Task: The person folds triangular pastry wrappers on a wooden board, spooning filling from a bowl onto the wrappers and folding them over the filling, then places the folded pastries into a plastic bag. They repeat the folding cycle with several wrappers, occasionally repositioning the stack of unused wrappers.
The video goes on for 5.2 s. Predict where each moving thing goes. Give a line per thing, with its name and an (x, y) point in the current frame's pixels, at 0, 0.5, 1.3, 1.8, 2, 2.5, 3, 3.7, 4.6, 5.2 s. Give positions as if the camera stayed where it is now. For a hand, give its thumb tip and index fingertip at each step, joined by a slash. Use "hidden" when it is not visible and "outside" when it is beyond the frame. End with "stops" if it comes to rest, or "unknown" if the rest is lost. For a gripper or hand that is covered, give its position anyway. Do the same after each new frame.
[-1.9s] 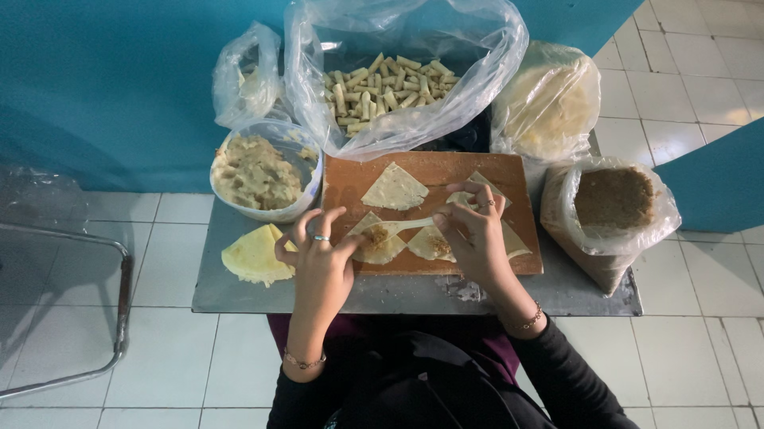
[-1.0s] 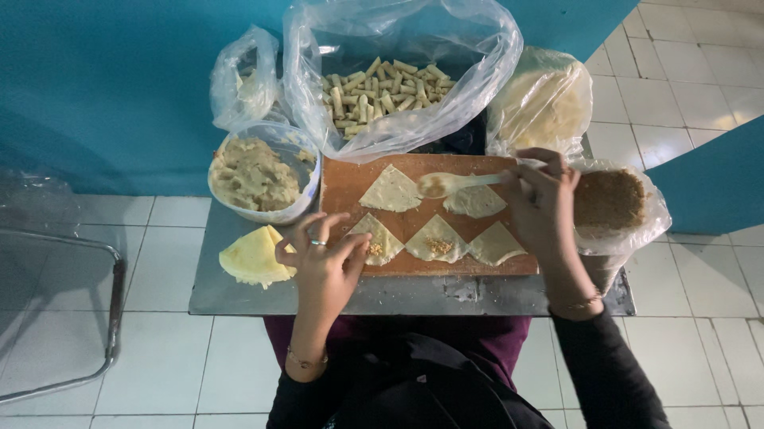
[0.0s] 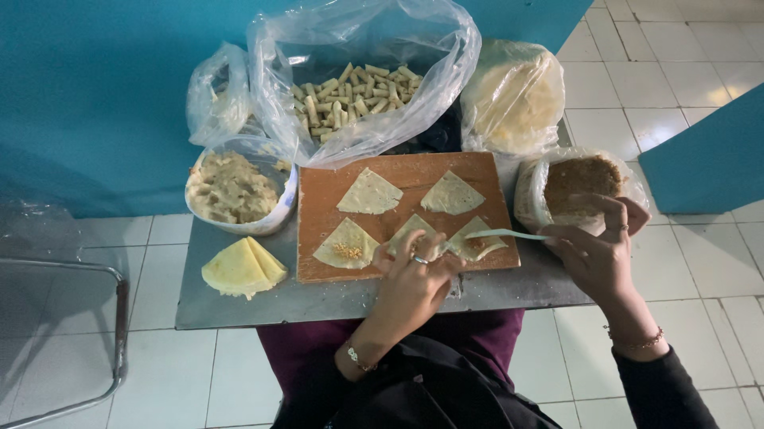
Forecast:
white plastic spoon: (506, 232) (512, 231) (585, 212) (590, 191) (588, 196) (608, 182) (499, 169) (479, 170) (467, 167) (407, 175)
left hand: (452, 282)/(462, 267) (454, 285)/(466, 269) (460, 273)/(470, 258) (462, 265)/(463, 260) (456, 264)/(458, 256) (428, 231)/(429, 222) (429, 207)/(437, 196) (426, 213)/(443, 187) (377, 211)/(389, 190) (356, 220)/(371, 190)
right hand: (550, 236)/(549, 227) (549, 242)/(553, 233) (615, 222)/(620, 230) (616, 199)/(618, 202) (615, 200)/(619, 200) (654, 181)/(648, 183) (535, 153)/(531, 147) (507, 161)/(509, 157) (499, 158)/(499, 154) (434, 166)/(433, 162)

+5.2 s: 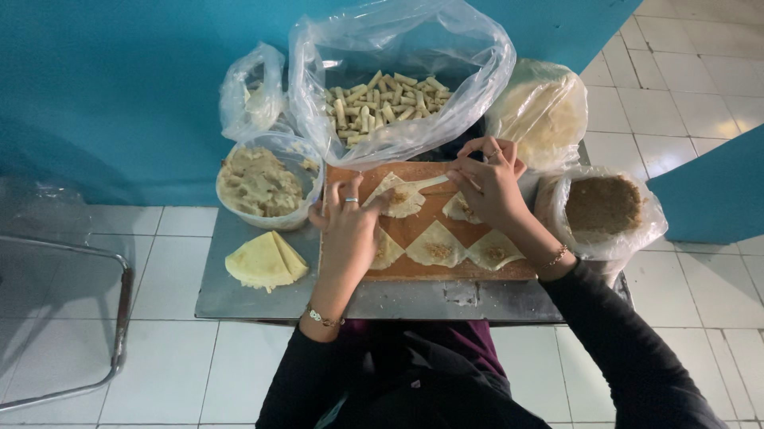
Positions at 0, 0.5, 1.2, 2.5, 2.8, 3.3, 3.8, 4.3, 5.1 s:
white plastic spoon: (425, 182) (426, 181) (515, 182) (600, 218) stops
left hand: (371, 224)/(388, 195) (371, 227)/(388, 197) (382, 198)/(375, 193) (415, 251)/(410, 248) (424, 254)/(426, 231) (435, 257)/(442, 230) (429, 272)/(426, 253) (428, 254)/(425, 248) (430, 253)/(421, 253)
right hand: (452, 176)/(451, 172) (452, 177)/(451, 173) (554, 188)/(552, 185) (461, 258)/(464, 248) (450, 253)/(456, 241) (449, 263)/(456, 232) (449, 273)/(446, 244) (434, 264)/(437, 225) (442, 251)/(441, 223)

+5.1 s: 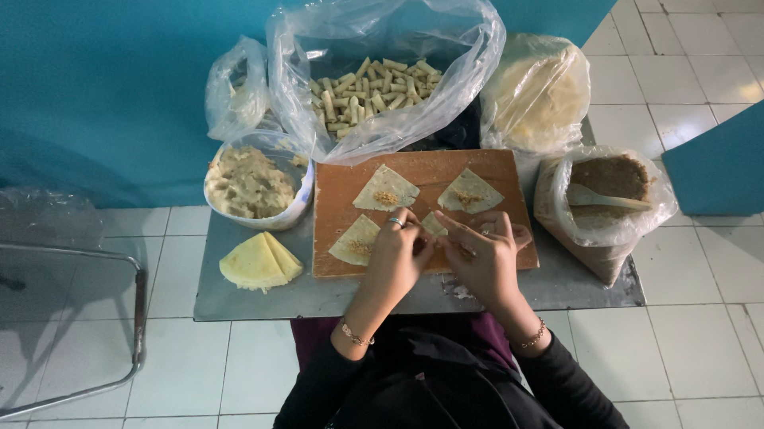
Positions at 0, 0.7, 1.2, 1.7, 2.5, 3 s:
left hand: (432, 243)/(422, 243) (434, 243)/(425, 239) (437, 243)/(423, 238) (413, 248)/(423, 239) (427, 240)/(424, 230) (426, 238)/(424, 234)
right hand: (443, 241)/(440, 212) (443, 252)/(444, 242) (443, 249)/(441, 238) (440, 249)/(439, 238) (443, 244)/(436, 234) (443, 247)/(436, 230)

